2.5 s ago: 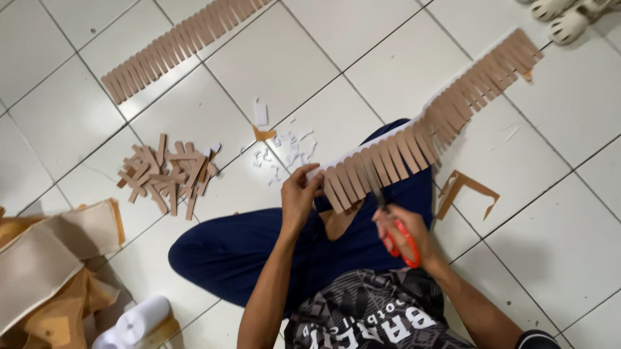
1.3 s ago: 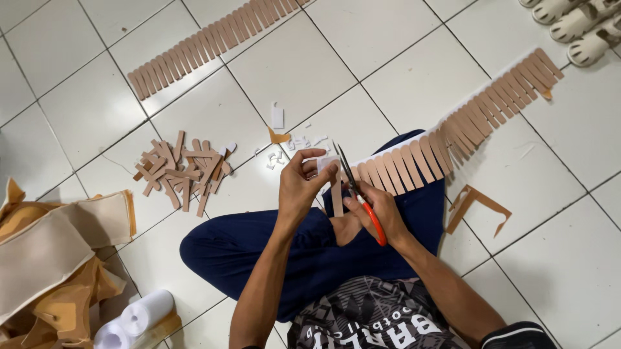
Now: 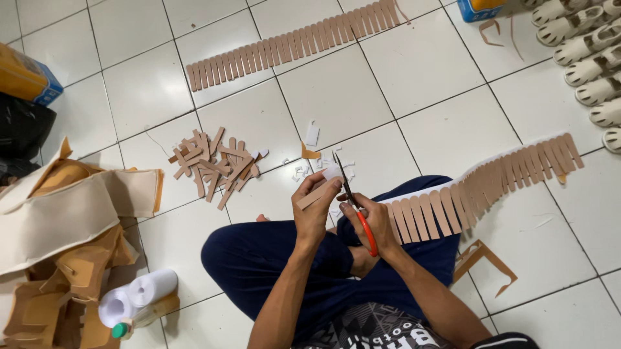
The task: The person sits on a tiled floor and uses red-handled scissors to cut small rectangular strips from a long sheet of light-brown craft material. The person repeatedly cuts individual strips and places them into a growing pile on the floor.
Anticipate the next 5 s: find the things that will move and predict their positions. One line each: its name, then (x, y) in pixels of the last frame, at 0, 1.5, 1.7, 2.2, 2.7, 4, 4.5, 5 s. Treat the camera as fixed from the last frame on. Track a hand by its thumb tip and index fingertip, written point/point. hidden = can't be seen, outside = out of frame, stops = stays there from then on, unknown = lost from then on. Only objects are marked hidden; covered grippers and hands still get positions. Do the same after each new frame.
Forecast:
red-handled scissors: (356, 207) (363, 223) (379, 246) (372, 239) (393, 259) (376, 237) (368, 233) (364, 228)
small light-brown strip: (318, 193) (233, 165) (179, 180) hidden hidden hidden hidden hidden
small light-brown strip: hidden hidden hidden (373, 216) (368, 225) (355, 228) (348, 231) (335, 218)
left hand: (337, 181)/(332, 171) (247, 177)/(239, 166) (193, 182)/(191, 180) (329, 203)/(327, 192) (365, 205)/(366, 198) (355, 206)/(352, 194) (351, 206)/(348, 197) (344, 211)/(333, 189)
right hand: (343, 204)/(341, 199) (350, 221)/(352, 221) (365, 240)/(366, 253) (356, 239)/(361, 234) (384, 255)/(383, 264) (364, 235)/(366, 229) (352, 232)/(357, 222) (352, 225)/(352, 221)

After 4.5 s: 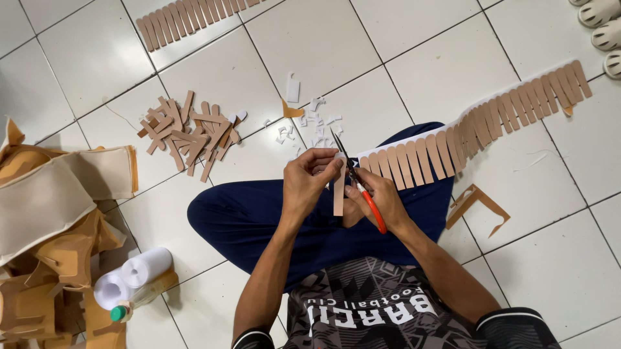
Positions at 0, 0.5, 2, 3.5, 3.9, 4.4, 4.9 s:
red-handled scissors: (361, 188) (356, 183) (366, 195) (372, 213) (368, 203) (368, 196) (365, 193)
small light-brown strip: (339, 188) (324, 175) (193, 135) hidden hidden hidden hidden
small light-brown strip: hidden hidden (364, 171) (357, 182) (362, 189) (346, 189) (335, 186)
left hand: (340, 161)/(336, 152) (333, 167)/(320, 145) (208, 135)/(207, 132) (348, 160)/(347, 154) (352, 168)/(352, 161) (345, 166)/(343, 155) (334, 167)/(331, 148)
right hand: (343, 189)/(348, 177) (343, 182)/(343, 177) (352, 192)/(361, 209) (361, 211)/(363, 195) (355, 199)/(353, 194) (356, 194)/(355, 184) (353, 192)/(351, 189)

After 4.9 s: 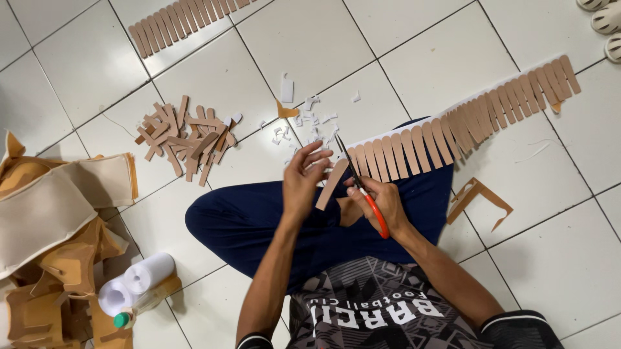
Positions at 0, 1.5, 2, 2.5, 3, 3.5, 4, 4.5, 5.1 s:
red-handled scissors: (363, 191) (357, 177) (341, 185) (378, 223) stops
small light-brown strip: (331, 185) (311, 188) (313, 195) (266, 178) (272, 170) (300, 164) (294, 176) (299, 167) (301, 160)
left hand: (329, 166)/(325, 147) (311, 171)/(307, 169) (313, 187)/(297, 166) (257, 172)/(254, 172) (275, 172)/(271, 169) (212, 132)/(207, 132) (204, 131)/(201, 123) (260, 137)/(258, 131) (296, 152)/(305, 147)
right hand: (350, 190)/(349, 187) (337, 183)/(341, 183) (319, 194)/(322, 180) (375, 236)/(385, 214) (350, 208)/(355, 193) (302, 153)/(299, 150) (292, 165)/(293, 164) (296, 159)/(301, 150) (297, 154)/(298, 143)

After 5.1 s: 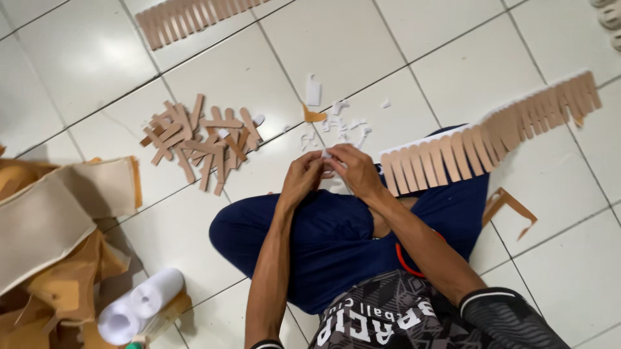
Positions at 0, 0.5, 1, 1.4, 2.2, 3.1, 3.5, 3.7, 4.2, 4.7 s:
red-handled scissors: (412, 254) (412, 254) (412, 254) (412, 254) (412, 254) (412, 254) (412, 254) (402, 230) (387, 179) (377, 184)
small light-brown strip: (329, 168) (336, 134) (344, 99) (328, 94) (320, 101) (319, 104) (320, 99) (324, 114) (356, 158) (358, 181)
small white rectangular piece: (313, 91) (313, 91) (313, 87) (317, 88) (318, 92) (312, 93) (314, 83) (316, 90) (345, 118) (337, 141)
left hand: (321, 158)/(329, 153) (310, 151)/(314, 148) (318, 95)/(304, 86) (313, 101)/(308, 92) (312, 105)/(304, 100) (314, 104)/(302, 90) (308, 91)/(302, 85) (305, 102)/(302, 95) (333, 133)/(326, 122) (342, 152)/(335, 140)
right hand: (328, 161)/(328, 149) (330, 159)/(333, 142) (345, 101)/(346, 98) (327, 94)/(329, 93) (321, 103)/(323, 103) (303, 94)/(318, 93) (388, 181)/(392, 182) (406, 252)/(407, 218) (374, 183)/(373, 173) (364, 183)/(363, 185)

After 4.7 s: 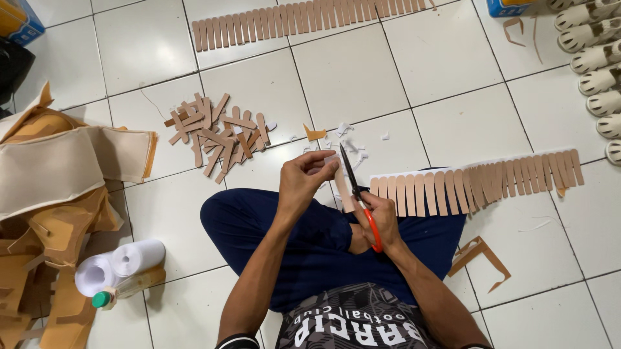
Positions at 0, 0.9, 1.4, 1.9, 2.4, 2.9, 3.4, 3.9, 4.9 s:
red-handled scissors: (363, 204) (352, 203) (348, 205) (348, 212) (385, 265) (393, 272) stops
small light-brown strip: (342, 187) (320, 190) (306, 170) (308, 164) (262, 153) (267, 168) stops
small light-brown strip: hidden hidden (375, 197) (375, 197) (375, 197) (390, 213) (383, 213) (410, 224) (384, 218)
left hand: (336, 163)/(332, 154) (335, 178)/(328, 164) (326, 177)/(314, 162) (318, 179)/(312, 168) (330, 182)/(316, 168) (383, 211)/(382, 192) (372, 199)/(378, 203) (369, 202)/(375, 194) (366, 202)/(375, 194)
right hand: (351, 199)/(351, 202) (341, 201)/(339, 198) (337, 205)/(337, 202) (336, 213)/(340, 213) (377, 276)/(390, 257) (381, 225)/(391, 213) (380, 225)/(382, 223) (404, 228)/(405, 221) (382, 220)/(381, 216)

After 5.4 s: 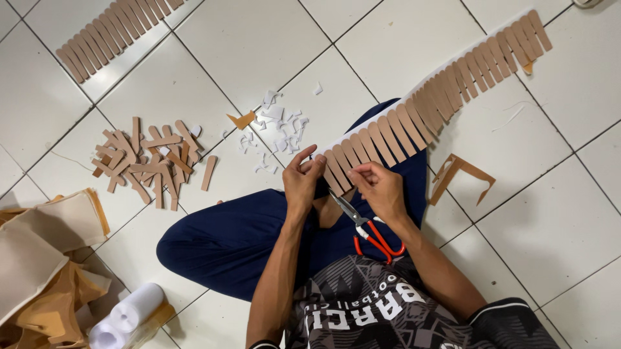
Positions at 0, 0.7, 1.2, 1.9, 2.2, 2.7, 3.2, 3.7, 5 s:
red-handled scissors: (365, 226) (365, 226) (365, 226) (365, 226) (365, 226) (365, 226) (365, 226) (365, 226) (384, 238)
long light-brown fringed sheet with white edge: (427, 110) (430, 109) (427, 111) (416, 111) (418, 114) (384, 157) (382, 150) (426, 125) (422, 132)
small light-brown strip: (330, 175) (339, 194) (319, 176) (300, 179) (291, 175) (215, 212) (250, 203) (310, 188) (313, 195)
left hand: (322, 159)/(316, 149) (379, 208)/(390, 194) (320, 154)/(317, 145) (292, 154)/(290, 150) (282, 152)/(282, 145) (207, 183)/(209, 178) (240, 178)/(241, 169) (303, 166)/(305, 159) (305, 174)/(304, 164)
right hand: (349, 175)/(352, 172) (406, 160)/(388, 162) (403, 158)/(407, 150) (436, 101)/(442, 87) (399, 79)/(417, 94) (393, 125)/(422, 136) (441, 93)/(457, 105) (458, 113)/(460, 111) (374, 247)/(377, 232)

